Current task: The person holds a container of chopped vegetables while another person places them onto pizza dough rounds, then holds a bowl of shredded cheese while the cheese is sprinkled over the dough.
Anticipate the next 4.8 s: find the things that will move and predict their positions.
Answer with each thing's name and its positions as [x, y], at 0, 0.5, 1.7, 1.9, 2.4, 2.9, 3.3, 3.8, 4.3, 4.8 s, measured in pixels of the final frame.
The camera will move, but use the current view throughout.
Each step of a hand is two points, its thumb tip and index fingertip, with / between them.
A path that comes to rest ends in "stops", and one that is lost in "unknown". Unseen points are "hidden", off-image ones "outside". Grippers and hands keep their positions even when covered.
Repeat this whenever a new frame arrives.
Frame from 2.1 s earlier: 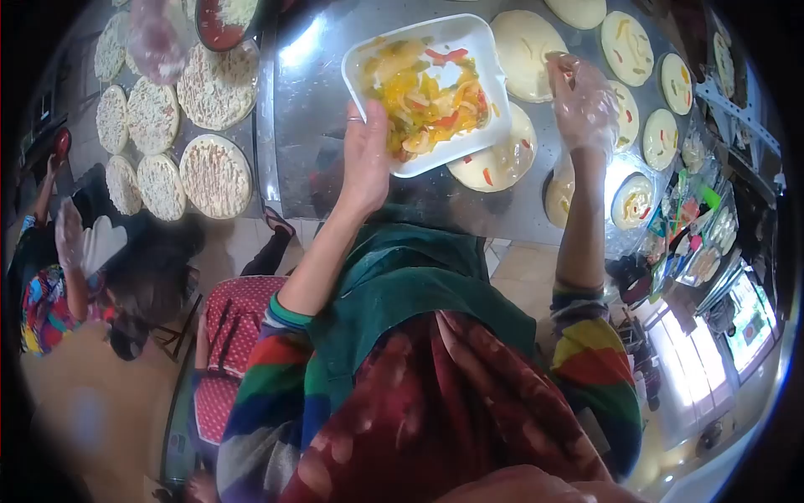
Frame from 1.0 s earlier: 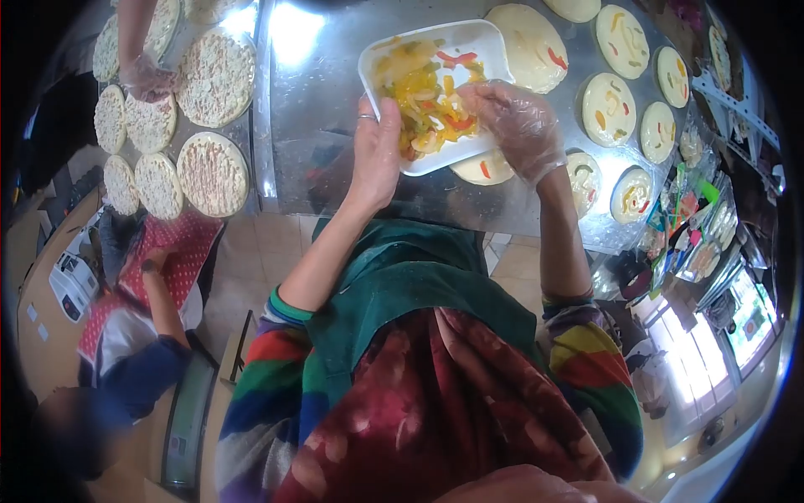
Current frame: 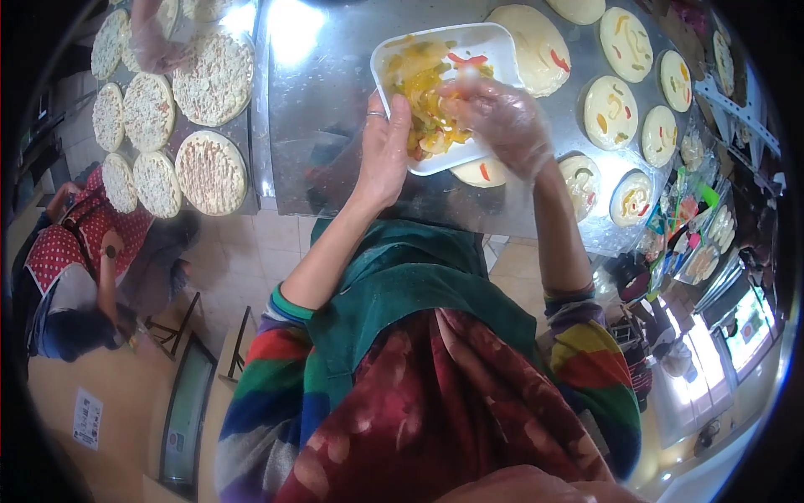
white plastic container of sliced peppers: [442, 96] [425, 88] [411, 91] [410, 92] [413, 94] [414, 96] [413, 95] [406, 87] [400, 82] [417, 89]
yellow pepper strip: hidden [524, 42] [531, 72] stops
left hand: [397, 96]/[406, 86] [372, 91]/[387, 87] [359, 99]/[371, 92] [355, 101]/[372, 92] [358, 102]/[375, 95] [359, 106]/[375, 97] [354, 107]/[375, 96] [348, 101]/[365, 93] [339, 97]/[358, 87] [359, 101]/[377, 89]
right hand: [450, 111]/[443, 100] [539, 69]/[534, 40] [543, 73]/[536, 71] [551, 73]/[542, 73] [565, 81]/[554, 78] [598, 84]/[577, 70] [595, 70]/[574, 56] outside [606, 65]/[605, 63] [539, 111]/[545, 107]

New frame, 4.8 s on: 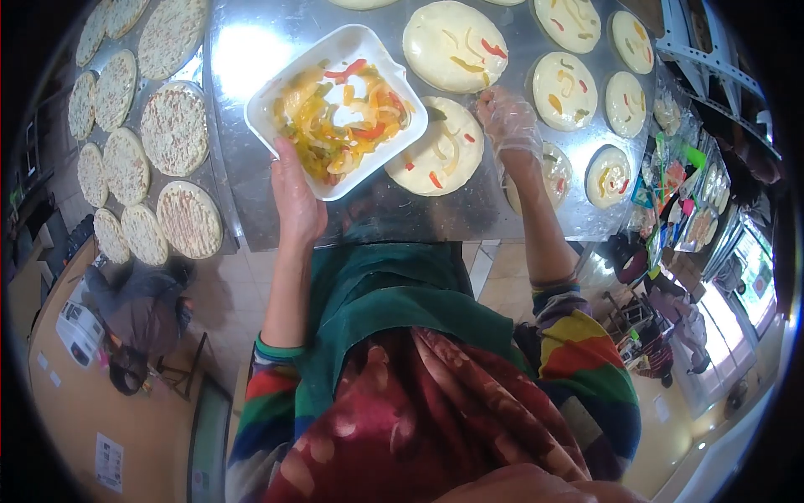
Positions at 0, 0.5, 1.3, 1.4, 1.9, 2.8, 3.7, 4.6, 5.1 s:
white plastic container of sliced peppers: [337, 112] [319, 122] [315, 152] [310, 157] [297, 172] [348, 70] [382, 53] [388, 38] [371, 43]
red pepper strip: hidden [356, 157] [356, 157] [356, 157] [344, 178] outside stops
left hand: [277, 138]/[305, 120] [262, 155]/[287, 131] [255, 174]/[286, 145] [253, 178]/[283, 149] [246, 186]/[272, 159] [282, 90]/[319, 77] [334, 63]/[353, 56] [334, 46]/[351, 47] [311, 56]/[333, 53]
right hand: [481, 104]/[488, 98] [493, 96]/[496, 94] [422, 135]/[413, 116] [367, 163]/[373, 145] [339, 202]/[343, 183] outside [406, 66]/[372, 37] outside outside

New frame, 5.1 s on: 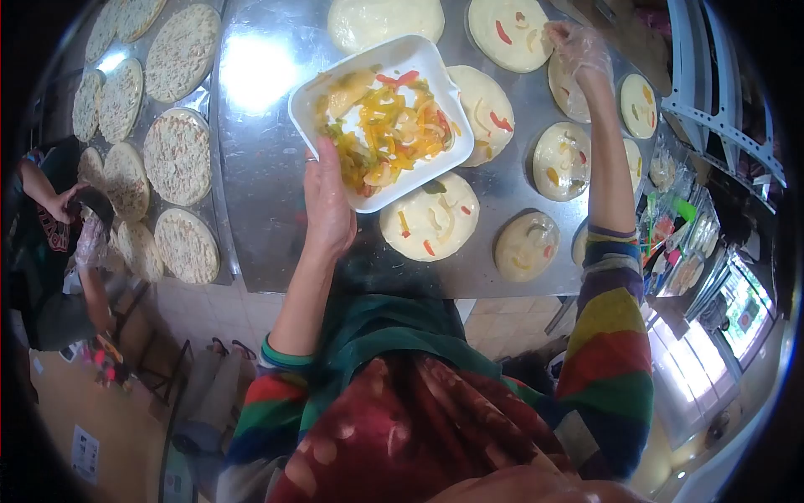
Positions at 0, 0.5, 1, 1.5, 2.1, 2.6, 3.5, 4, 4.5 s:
white plastic container of sliced peppers: [382, 123] [382, 119] [402, 116] [414, 110] [406, 105] [423, 109] [422, 116] [405, 117] [400, 115]
yellow pepper strip: hidden hidden hidden hidden hidden hidden [531, 51] [536, 12] [535, 15]
left hand: [321, 139]/[343, 125] [316, 137]/[344, 117] [352, 129]/[366, 115] [360, 117]/[376, 108] [350, 115]/[364, 105] [377, 118]/[383, 100] [367, 126]/[381, 114] [344, 133]/[361, 117] [337, 133]/[360, 113]
right hand: [549, 29]/[552, 26] [526, 4]/outside [443, 132]/[424, 105] [485, 90]/[476, 78] outside [446, 93]/[438, 67] [552, 59]/[543, 44] [551, 19]/[553, 12] [535, 58]/[526, 49]

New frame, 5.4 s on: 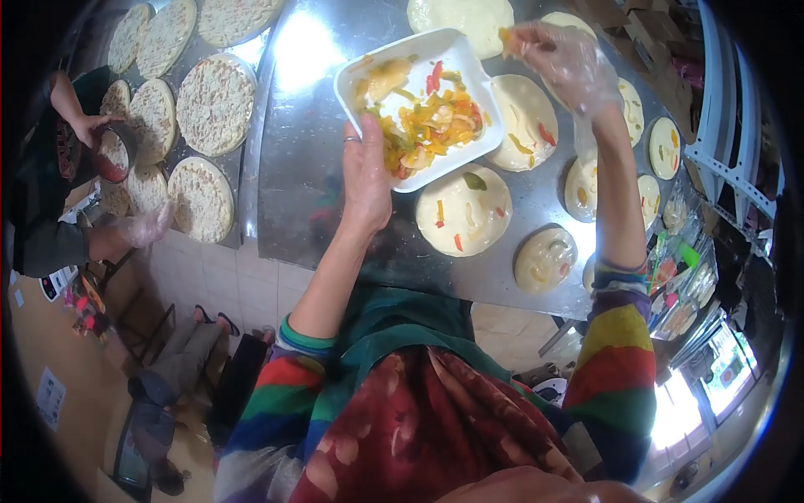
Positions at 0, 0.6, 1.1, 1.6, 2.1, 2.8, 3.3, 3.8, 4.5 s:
white plastic container of sliced peppers: [421, 109] [361, 82] [349, 65] [352, 58] [349, 49] [347, 48] [345, 47] [347, 52] [345, 56]
orange pepper strip: [507, 40] outside stops
left hand: [368, 115]/[382, 107] [301, 91]/[330, 86] [301, 73]/[317, 65] [301, 61]/[324, 59] [307, 55]/[320, 53] [302, 52]/[318, 50] [294, 56]/[321, 51] [290, 61]/[330, 55] [285, 67]/[324, 57]
right hand: [513, 40]/[519, 37] outside [420, 101]/[403, 71] [413, 47]/[434, 50] [430, 78]/[414, 54] [431, 57]/[416, 37] [403, 84]/[380, 51] [385, 50]/[377, 31] [386, 48]/[388, 38]

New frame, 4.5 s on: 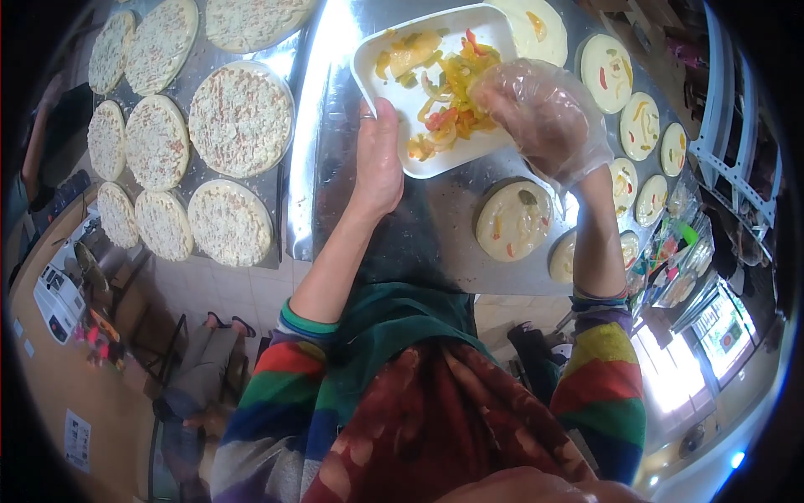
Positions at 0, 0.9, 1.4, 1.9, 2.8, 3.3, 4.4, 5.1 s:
white plastic container of sliced peppers: [437, 89] [420, 84] [431, 88] [443, 97] [429, 88] [441, 97] [412, 87] [435, 106]
red pepper strip: hidden hidden hidden hidden hidden [461, 44] [461, 44] [450, 58]
left hand: [376, 100]/[399, 80] [366, 96]/[371, 78] [373, 103]/[390, 85] [395, 107]/[399, 89] [369, 104]/[390, 85] [401, 113]/[399, 93] [363, 105]/[363, 87] [414, 129]/[392, 103]
right hand: [492, 94]/[489, 79] [538, 42]/[543, 38] [501, 81]/[497, 65] [447, 117]/[438, 95] [570, 31]/[572, 29] [471, 79]/[478, 62] [518, 46]/[510, 33] [457, 69]/[464, 53]

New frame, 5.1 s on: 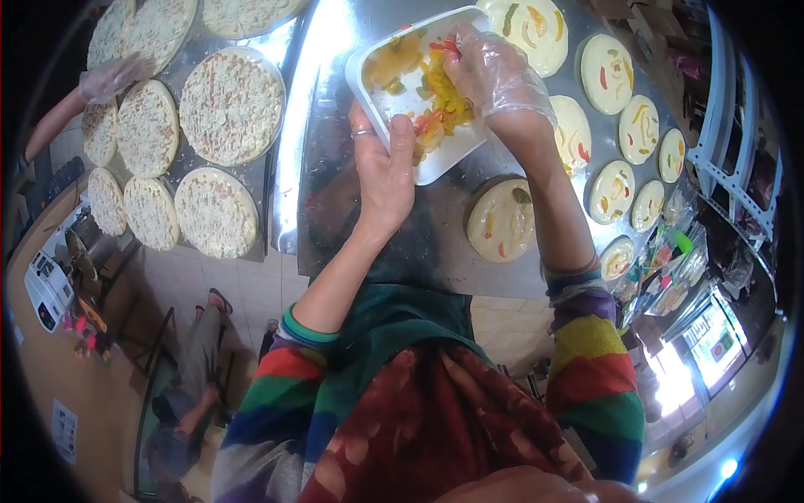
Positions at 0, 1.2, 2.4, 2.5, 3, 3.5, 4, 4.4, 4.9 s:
white plastic container of sliced peppers: [427, 92] [423, 94] [404, 96] [404, 96] [419, 103] [415, 106] [415, 117] [405, 116] [389, 107]
red pepper strip: [446, 47] [543, 59] [543, 59] [543, 59] [543, 59] [543, 59] [543, 59] [543, 59] hidden
left hand: [403, 113]/[383, 89] [380, 112]/[375, 93] [351, 116]/[358, 100] [352, 116]/[357, 99] [364, 130]/[374, 102] [357, 132]/[372, 109] [371, 142]/[371, 119] [360, 137]/[366, 118] [336, 131]/[347, 114]
right hand: [452, 58]/[460, 42] [483, 78]/[481, 58] [521, 47]/[525, 42] [530, 54]/[533, 44] [422, 139]/[410, 109] [511, 108]/[501, 89] [440, 108]/[443, 92] [444, 113]/[441, 95] [526, 57]/[535, 54]

